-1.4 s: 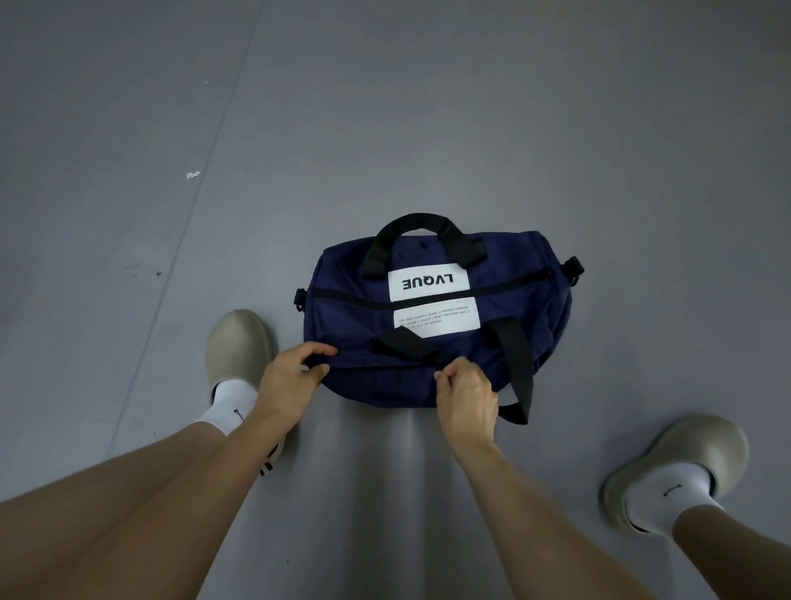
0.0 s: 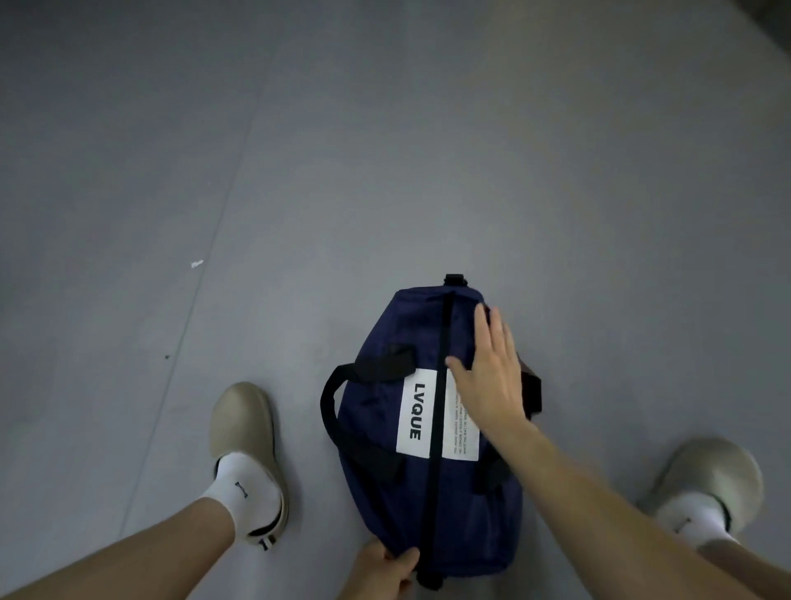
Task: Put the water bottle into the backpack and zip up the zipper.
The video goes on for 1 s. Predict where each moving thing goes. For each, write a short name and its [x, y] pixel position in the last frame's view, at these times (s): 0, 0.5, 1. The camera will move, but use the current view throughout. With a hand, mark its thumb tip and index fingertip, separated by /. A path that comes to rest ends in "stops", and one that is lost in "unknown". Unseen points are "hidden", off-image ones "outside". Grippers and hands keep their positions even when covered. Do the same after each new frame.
left hand: [422, 554]/[411, 541] [403, 563]/[407, 591] [384, 487]/[397, 485]
right hand: [450, 357]/[479, 309] [520, 485]/[505, 459] [468, 459]/[467, 426]

